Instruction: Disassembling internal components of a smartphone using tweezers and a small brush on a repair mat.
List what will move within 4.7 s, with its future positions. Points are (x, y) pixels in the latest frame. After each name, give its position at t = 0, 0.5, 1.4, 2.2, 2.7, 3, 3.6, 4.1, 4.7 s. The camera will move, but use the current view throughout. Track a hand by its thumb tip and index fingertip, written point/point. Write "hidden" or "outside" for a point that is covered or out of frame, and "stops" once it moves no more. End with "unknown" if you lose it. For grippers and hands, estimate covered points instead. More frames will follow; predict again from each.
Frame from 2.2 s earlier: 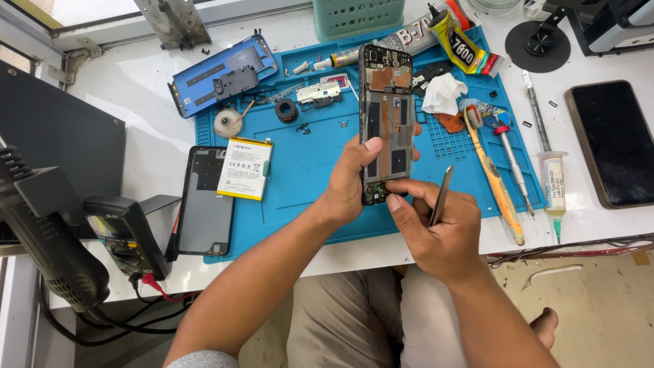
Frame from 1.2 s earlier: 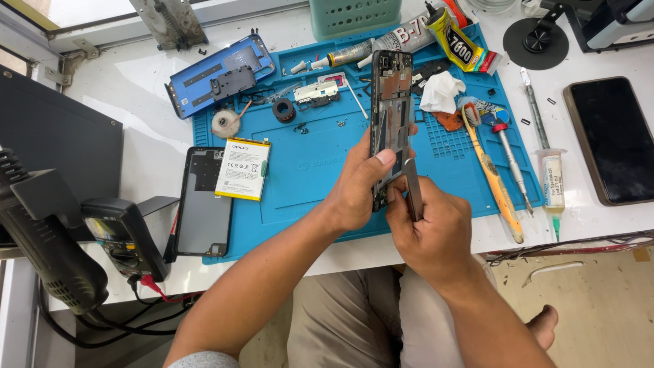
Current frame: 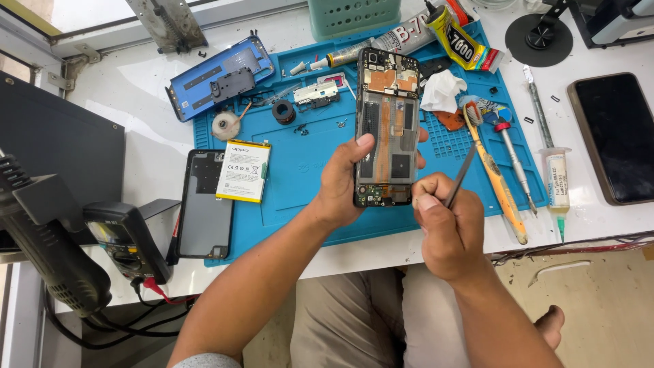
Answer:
opened smartphone chassis: (387, 129) (371, 118) (368, 117) (369, 119) (372, 121) (372, 121) (368, 120) (365, 121) (362, 120)
metal tweezers: (457, 184) (470, 198) (462, 200) (473, 181) (478, 207) (477, 207) (469, 207) (468, 210) (463, 211)
left hand: (378, 131)/(411, 126) (347, 111)/(398, 108) (346, 113)/(392, 106) (353, 129)/(399, 106) (350, 124)/(400, 106) (352, 125)/(399, 104) (356, 128)/(401, 111) (351, 129)/(392, 106) (349, 129)/(393, 108)
right hand: (423, 195)/(415, 212) (403, 226)/(408, 227) (427, 212)/(411, 220) (439, 201)/(474, 166) (421, 197)/(454, 192) (418, 197)/(450, 190) (414, 194)/(446, 191) stops

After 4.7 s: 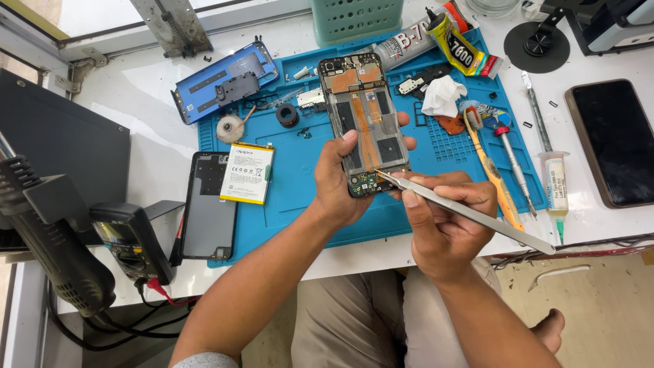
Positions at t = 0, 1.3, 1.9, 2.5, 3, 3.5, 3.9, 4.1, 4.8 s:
metal tweezers: (464, 212) (465, 209) (461, 212) (467, 206) (468, 195) (465, 183) (460, 184) (465, 187) (469, 188)
left hand: (353, 132)/(395, 112) (350, 131)/(389, 109) (351, 132)/(398, 105) (349, 132)/(399, 108) (357, 137)/(408, 118) (363, 134)/(413, 131) (361, 134)/(413, 128) (358, 131)/(409, 119) (356, 131)/(408, 116)
right hand: (412, 196)/(443, 194) (411, 195)/(442, 191) (411, 193)/(439, 196) (414, 191)/(445, 192) (414, 187)/(445, 185) (415, 184)/(444, 179) (413, 186)/(438, 179) (416, 185)/(441, 179) (419, 185)/(447, 180)

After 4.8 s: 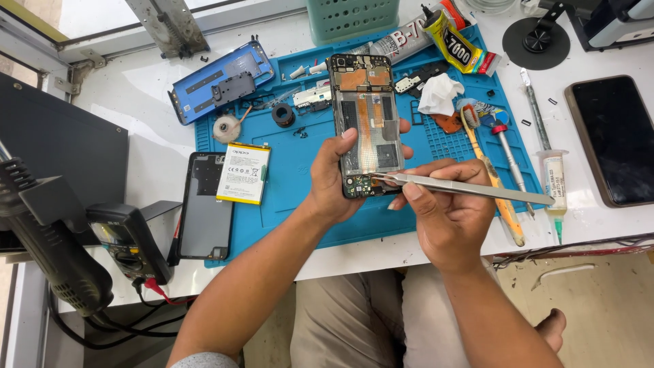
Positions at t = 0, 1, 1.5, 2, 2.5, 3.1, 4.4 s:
opened smartphone chassis: (367, 125) (368, 127) (368, 127) (365, 125) (373, 129) (381, 132) (349, 116)
metal tweezers: (462, 188) (453, 183) (451, 178) (486, 181) (438, 194) (410, 198) (409, 209)
left hand: (349, 131)/(402, 115) (356, 134)/(405, 129) (354, 131)/(404, 123) (360, 139)/(396, 114) (372, 148)/(401, 119) (379, 155)/(408, 125) (337, 119)/(371, 98)
right hand: (412, 185)/(441, 180) (407, 186)/(431, 180) (414, 184)/(436, 175) (435, 207)/(436, 192) (386, 198)/(383, 192) (387, 194)/(388, 203) (372, 243)/(386, 247)

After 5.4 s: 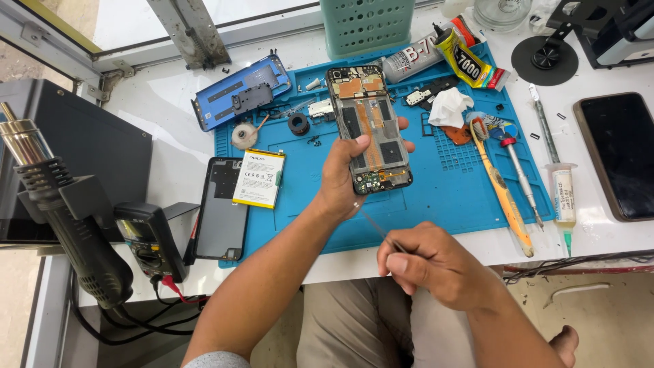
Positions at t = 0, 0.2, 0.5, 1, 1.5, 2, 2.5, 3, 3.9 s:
opened smartphone chassis: (369, 128) (373, 130) (376, 131) (380, 132) (390, 135) (391, 136) (391, 136) (393, 140) (395, 144)
metal tweezers: (392, 240) (428, 212) (452, 197) (482, 182) (480, 206) (484, 206) (501, 198) (478, 207) (475, 208)
left hand: (367, 137)/(389, 108) (386, 148)/(399, 115) (382, 163)/(405, 119) (374, 156)/(403, 125) (381, 157)/(410, 126) (382, 155)/(413, 131) (381, 155)/(412, 130) (377, 153)/(421, 135) (374, 149)/(428, 137)
right hand: (392, 258)/(385, 277) (426, 235)/(399, 235) (442, 219)/(419, 197) (442, 203)/(458, 175) (423, 204)/(450, 195) (429, 199)/(458, 191) (455, 201)/(483, 180) (429, 203)/(459, 196) (422, 205)/(449, 199)

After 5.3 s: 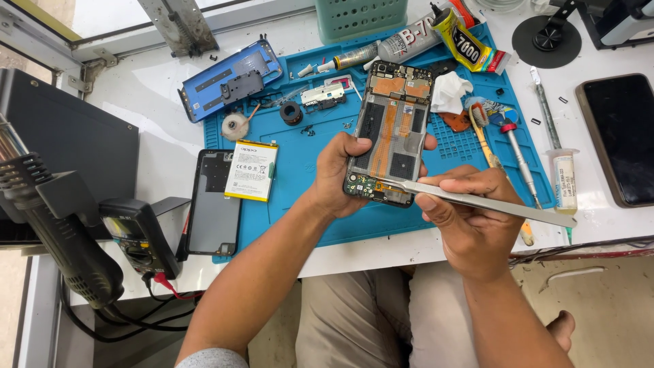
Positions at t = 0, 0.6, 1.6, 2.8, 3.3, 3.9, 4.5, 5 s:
metal tweezers: (474, 201) (466, 192) (466, 190) (467, 185) (474, 189) (478, 197) (471, 191) (472, 195)
left hand: (367, 137)/(424, 126) (367, 132)/(424, 123) (367, 134)/(425, 121) (364, 131)/(426, 119) (371, 140)/(418, 120) (377, 141)/(412, 122) (371, 143)/(413, 124) (371, 144)/(412, 119)
right hand: (423, 196)/(447, 189) (421, 195)/(442, 186) (422, 193)/(443, 184) (427, 184)/(449, 177) (437, 183)/(454, 185) (431, 185)/(449, 191) stops

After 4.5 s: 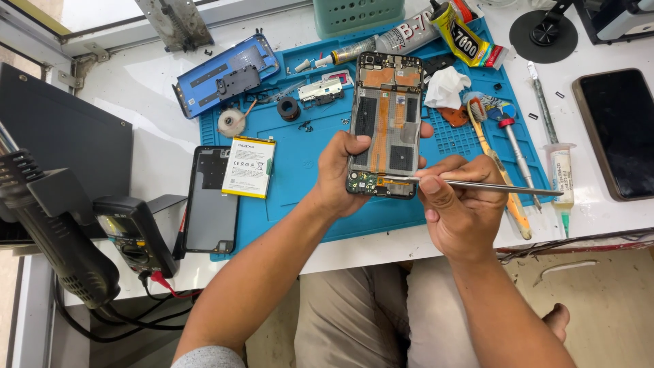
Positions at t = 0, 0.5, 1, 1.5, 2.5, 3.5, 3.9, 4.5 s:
opened smartphone chassis: (385, 126) (385, 126) (385, 125) (381, 121) (364, 111) (384, 123) (387, 124) (389, 127)
metal tweezers: (470, 185) (471, 190) (467, 185) (473, 191) (477, 205) (478, 205) (478, 207) (482, 215)
left hand: (370, 137)/(412, 118) (370, 139)/(411, 113) (372, 140)/(411, 113) (371, 135)/(402, 105) (359, 134)/(400, 96) (375, 133)/(417, 112) (374, 129)/(419, 115) (374, 131)/(422, 116)
right hand: (428, 177)/(445, 182) (429, 179)/(449, 188) (429, 174)/(451, 189) (430, 174)/(447, 187) (428, 190)/(443, 191) (431, 185)/(445, 189) (431, 189)/(447, 192) (426, 194)/(445, 200)

